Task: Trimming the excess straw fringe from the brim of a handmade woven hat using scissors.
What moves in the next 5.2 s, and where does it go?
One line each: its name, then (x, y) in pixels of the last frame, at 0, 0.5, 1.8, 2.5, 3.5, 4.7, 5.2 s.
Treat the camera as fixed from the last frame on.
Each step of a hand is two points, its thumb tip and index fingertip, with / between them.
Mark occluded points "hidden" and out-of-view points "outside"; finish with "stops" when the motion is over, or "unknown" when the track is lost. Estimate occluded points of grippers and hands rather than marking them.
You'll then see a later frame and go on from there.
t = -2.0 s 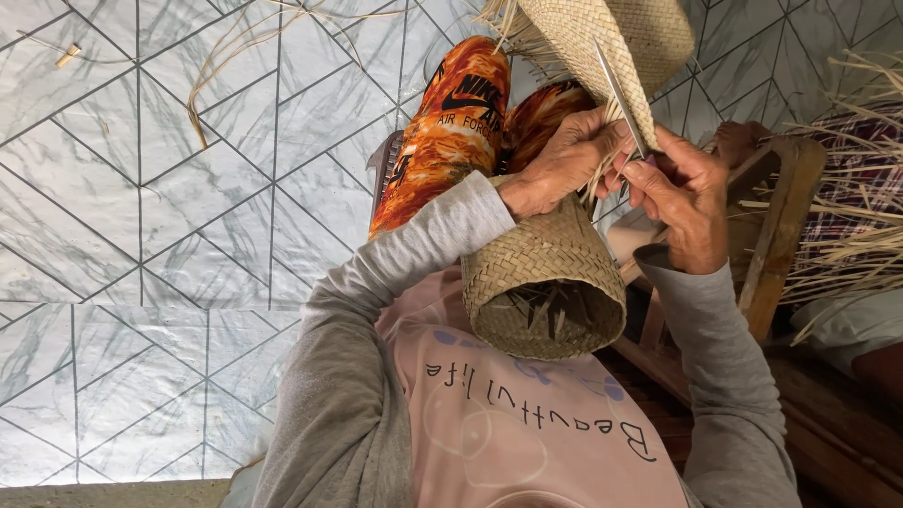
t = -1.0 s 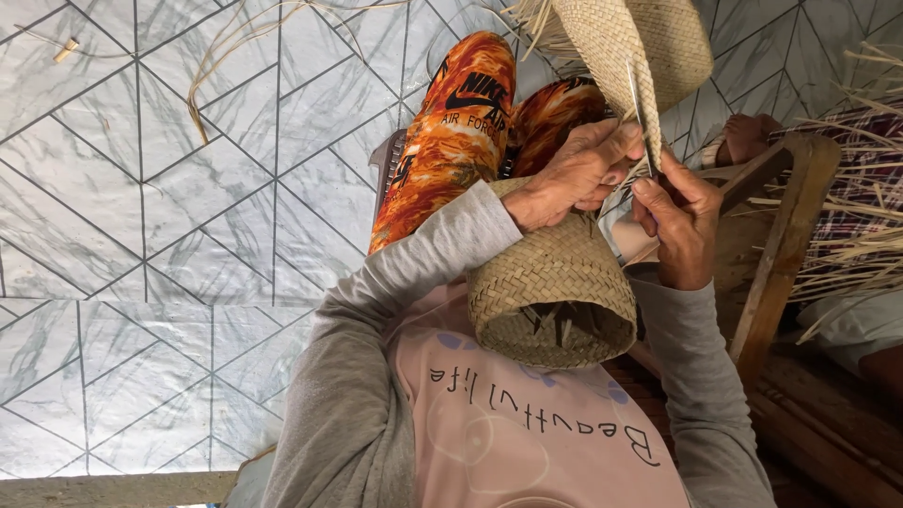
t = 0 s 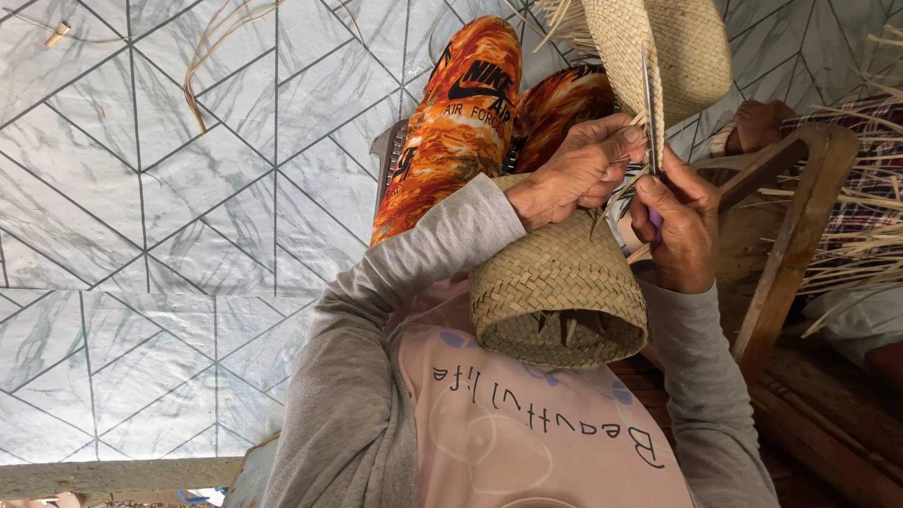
woven straw hat: (659, 56) (656, 63) (663, 71) (657, 73) (638, 84) (677, 83) (697, 67)
purple-handled cutting blade: (652, 141) (649, 144) (662, 150) (649, 146) (627, 153) (726, 137) (786, 136)
left hand: (635, 132)/(633, 150) (634, 132)/(632, 154) (639, 134)/(647, 143) (631, 143)/(637, 152) (622, 142)/(629, 156) (581, 363)/(594, 357) (644, 142)/(672, 121)
right hand: (646, 178)/(656, 135) (647, 183)/(653, 142) (662, 187)/(663, 146) (649, 183)/(652, 142) (631, 189)/(631, 153) (722, 161)/(712, 124) (782, 158)/(786, 109)

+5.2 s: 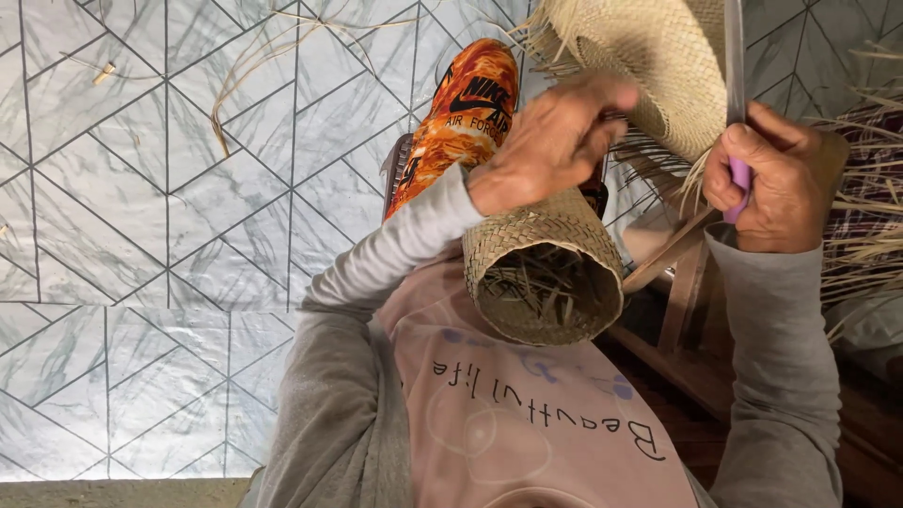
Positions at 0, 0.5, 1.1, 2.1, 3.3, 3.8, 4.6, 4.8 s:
woven straw hat: (652, 59) (649, 61) (626, 46) (608, 42) (612, 44) (614, 43) (617, 51) (620, 51)
purple-handled cutting blade: (736, 113) (716, 134) (710, 118) (656, 117) (616, 109) (620, 115) (627, 123) (624, 123)
left hand: (607, 124)/(627, 102) (608, 64)/(619, 38) (583, 57)/(559, 59) (632, 134)/(638, 117) (613, 120)/(621, 126) (616, 121)/(613, 134) (610, 112)/(616, 122) (609, 115)/(614, 125)
right hand: (736, 133)/(733, 90) (714, 172)/(718, 123) (693, 141)/(691, 127) (653, 143)/(643, 109) (611, 153)/(616, 103) (616, 152)/(617, 107) (623, 161)/(621, 120) (620, 157)/(618, 116)

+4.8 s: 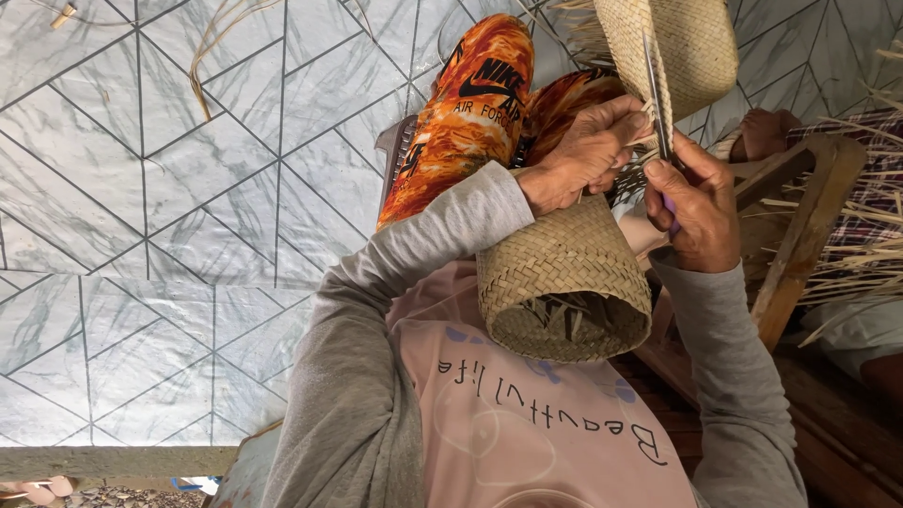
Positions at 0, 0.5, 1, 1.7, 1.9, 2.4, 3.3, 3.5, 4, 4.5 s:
woven straw hat: (667, 51) (664, 54) (632, 76) (677, 95) (688, 95) (695, 56) (666, 61) (663, 63) (670, 67) (669, 69)
purple-handled cutting blade: (663, 133) (660, 126) (656, 174) (704, 149) (725, 149) (747, 130) (699, 135) (693, 133) (665, 140) (653, 130)
left hand: (644, 120)/(648, 131) (635, 134)/(640, 128) (659, 125)/(663, 140) (596, 346)/(626, 319) (617, 308)/(637, 311) (690, 182)/(719, 162) (655, 146)/(656, 131) (656, 159)/(653, 143) (651, 143)/(657, 147) (645, 132)/(656, 141)
right hand: (655, 170)/(655, 123) (652, 159)/(656, 122) (654, 182)/(655, 155) (704, 166)/(699, 132) (726, 161)/(714, 130) (745, 146)/(732, 149) (696, 160)/(680, 145) (689, 161)/(679, 156) (655, 170)/(647, 147) (644, 167)/(640, 132)

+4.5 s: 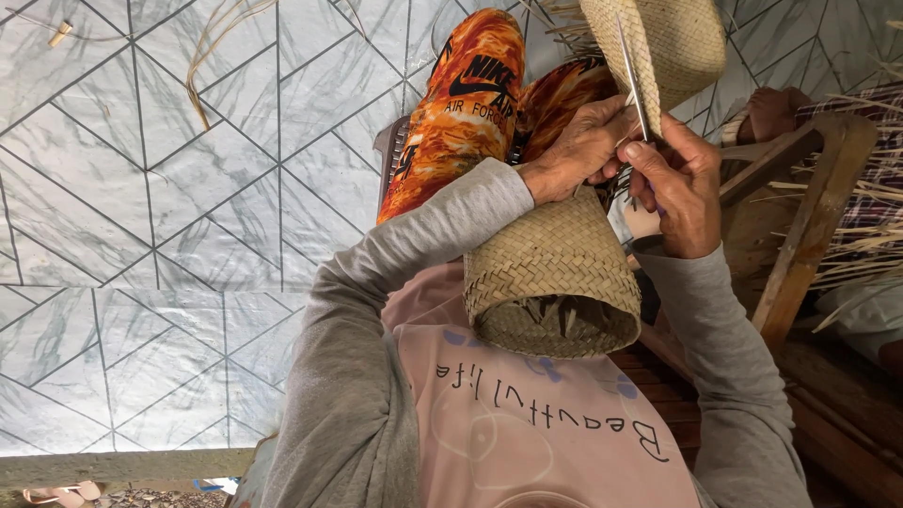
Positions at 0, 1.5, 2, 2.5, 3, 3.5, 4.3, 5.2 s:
woven straw hat: (657, 48) (658, 84) (680, 78) (685, 34) (673, 31) (668, 35) (664, 33) (667, 41)
purple-handled cutting blade: (641, 113) (687, 127) (722, 118) (740, 103) (720, 101) (718, 97) (695, 113) (662, 103)
left hand: (637, 114)/(649, 123) (631, 274)/(643, 272) (631, 266)/(643, 263) (678, 83)/(687, 38) (669, 81)/(672, 49) (676, 134)/(672, 112) (673, 119)/(676, 119) (653, 109)/(658, 117)
right hand: (633, 151)/(629, 116) (683, 146)/(680, 125) (720, 136)/(716, 118) (741, 129)/(730, 89) (718, 126)/(705, 96) (717, 119)/(702, 94) (687, 149)/(681, 104) (646, 137)/(656, 82)

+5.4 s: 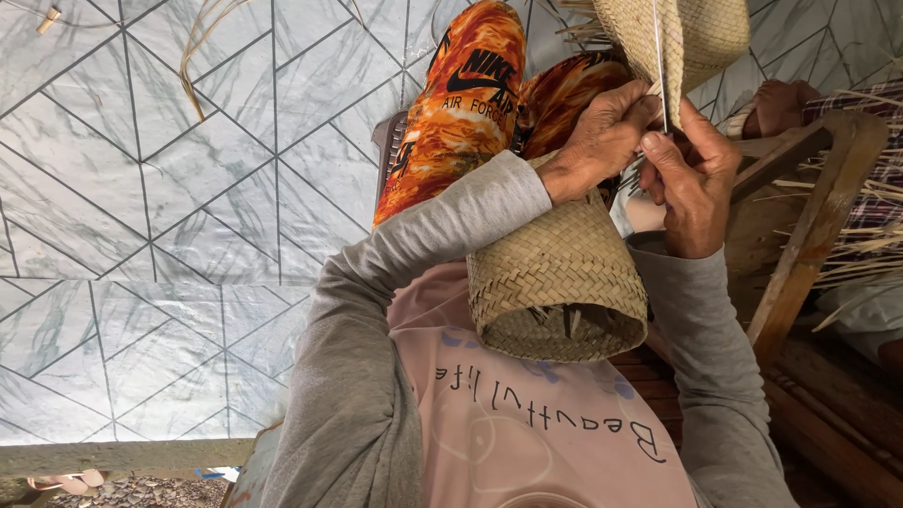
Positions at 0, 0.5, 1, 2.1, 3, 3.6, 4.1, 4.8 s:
woven straw hat: (674, 40) (684, 36) (685, 60) (739, 44) (687, 45) (673, 46) (672, 48) (681, 51)
purple-handled cutting blade: (665, 106) (676, 105) (717, 132) (766, 134) (707, 140) (692, 136) (675, 149) (671, 141)
left hand: (655, 108)/(663, 118) (666, 107)/(668, 123) (633, 287)/(659, 308) (679, 83)/(684, 62) (665, 100)/(670, 132) (676, 156)/(660, 158) (660, 150)/(665, 146) (650, 140)/(649, 159)
right hand: (654, 143)/(666, 89) (661, 138)/(671, 92) (707, 159)/(715, 127) (764, 187)/(749, 126) (708, 192)/(703, 142) (694, 179)/(692, 128) (671, 185)/(682, 126) (661, 174)/(674, 124)

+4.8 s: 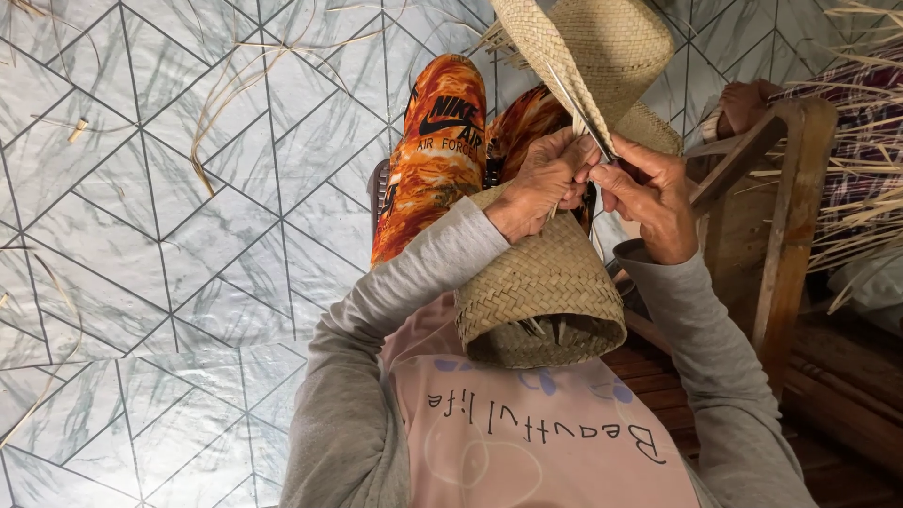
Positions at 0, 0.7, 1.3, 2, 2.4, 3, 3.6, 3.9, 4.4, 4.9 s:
woven straw hat: (590, 62) (595, 65) (601, 77) (613, 82) (614, 82) (607, 84) (621, 76) (615, 81) (614, 83) (606, 61)
purple-handled cutting blade: (595, 137) (608, 139) (613, 147) (633, 141) (628, 153) (616, 139) (622, 134) (617, 137) (622, 143) (634, 139)
left hand: (588, 141)/(591, 157) (591, 137)/(588, 164) (580, 143)/(580, 175) (617, 341)/(612, 328) (608, 128)/(604, 134) (604, 142)/(602, 144) (606, 136)/(590, 119) (609, 138)/(594, 121) (606, 142)/(592, 119) (613, 139)/(599, 105)
right hand: (592, 167)/(596, 123) (608, 170)/(610, 129) (616, 183)/(616, 149) (635, 171)/(629, 142) (630, 182)/(621, 148) (612, 162)/(606, 151) (618, 162)/(620, 132) (611, 166)/(615, 133) (617, 173)/(621, 136) (630, 175)/(625, 129)

